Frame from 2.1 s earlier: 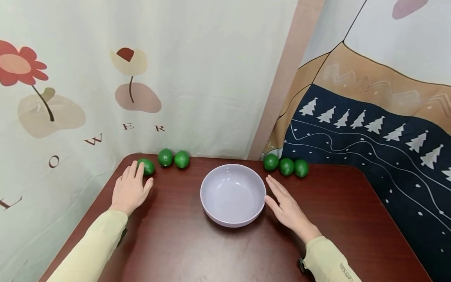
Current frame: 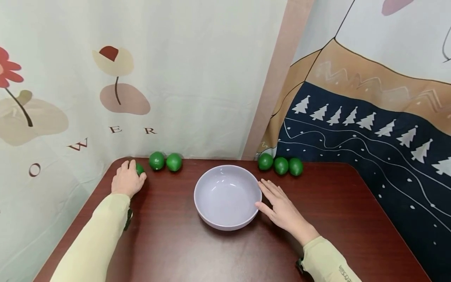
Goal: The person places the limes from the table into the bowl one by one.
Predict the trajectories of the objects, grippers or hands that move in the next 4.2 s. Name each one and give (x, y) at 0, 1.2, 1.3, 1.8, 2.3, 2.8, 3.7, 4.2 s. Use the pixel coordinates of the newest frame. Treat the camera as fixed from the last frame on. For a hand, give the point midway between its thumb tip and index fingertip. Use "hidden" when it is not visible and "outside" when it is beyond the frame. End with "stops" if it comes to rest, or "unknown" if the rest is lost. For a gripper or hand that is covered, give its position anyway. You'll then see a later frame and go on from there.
green lime: (137, 171) (139, 174) (139, 175) (139, 176) (137, 176) (140, 176) (149, 173) (158, 173)
left hand: (131, 167) (134, 174) (135, 175) (134, 175) (134, 175) (137, 175) (145, 172) (154, 172)

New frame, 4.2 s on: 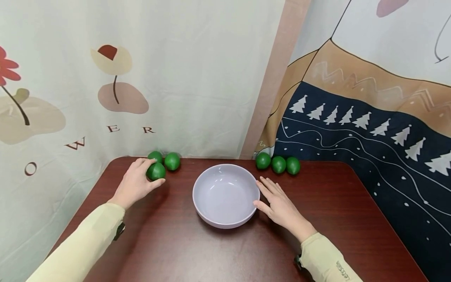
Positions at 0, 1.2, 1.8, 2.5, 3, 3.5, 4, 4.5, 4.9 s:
green lime: (156, 172) (172, 172) (179, 174) (186, 176) (190, 175) (194, 178) (198, 181) (201, 185) (203, 188)
left hand: (152, 171) (170, 172) (176, 175) (183, 178) (187, 177) (191, 180) (197, 183) (199, 187) (201, 190)

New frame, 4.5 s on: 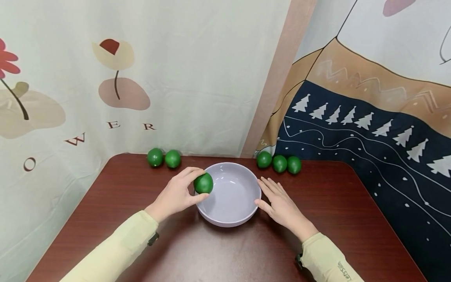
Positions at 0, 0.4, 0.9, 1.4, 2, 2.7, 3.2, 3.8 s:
green lime: (203, 183) (205, 186) (207, 189) (210, 191) (212, 194) stops
left hand: (201, 185) (203, 188) (205, 191) (208, 193) (210, 197) (208, 200) stops

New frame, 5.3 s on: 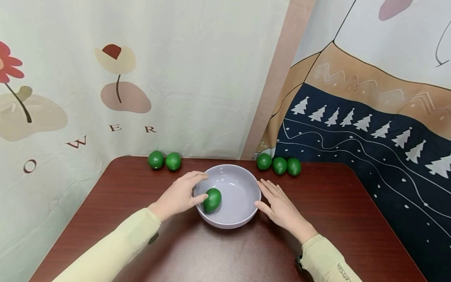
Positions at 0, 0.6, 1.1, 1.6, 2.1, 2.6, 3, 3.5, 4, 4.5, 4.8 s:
left hand: (201, 188) (190, 181) (182, 176) (170, 172) (162, 168) (158, 165) (156, 163) (154, 162) stops

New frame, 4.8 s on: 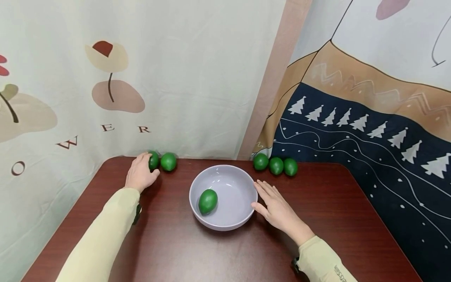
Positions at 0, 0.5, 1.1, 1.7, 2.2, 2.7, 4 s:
green lime: (151, 161) (152, 163) (152, 164) (150, 167) (151, 170) (149, 172) (156, 173)
left hand: (147, 162) (145, 163) (146, 163) (145, 166) (145, 170) (143, 172) (151, 173)

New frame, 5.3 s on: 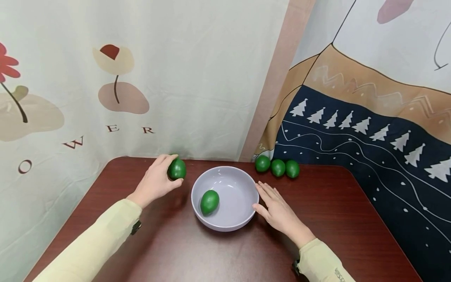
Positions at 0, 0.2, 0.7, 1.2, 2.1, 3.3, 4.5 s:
green lime: (177, 169) (180, 168) (187, 166) (193, 167) (207, 172) (218, 178) (220, 183)
left hand: (173, 167) (175, 167) (183, 165) (190, 165) (204, 172) (215, 180) (218, 183)

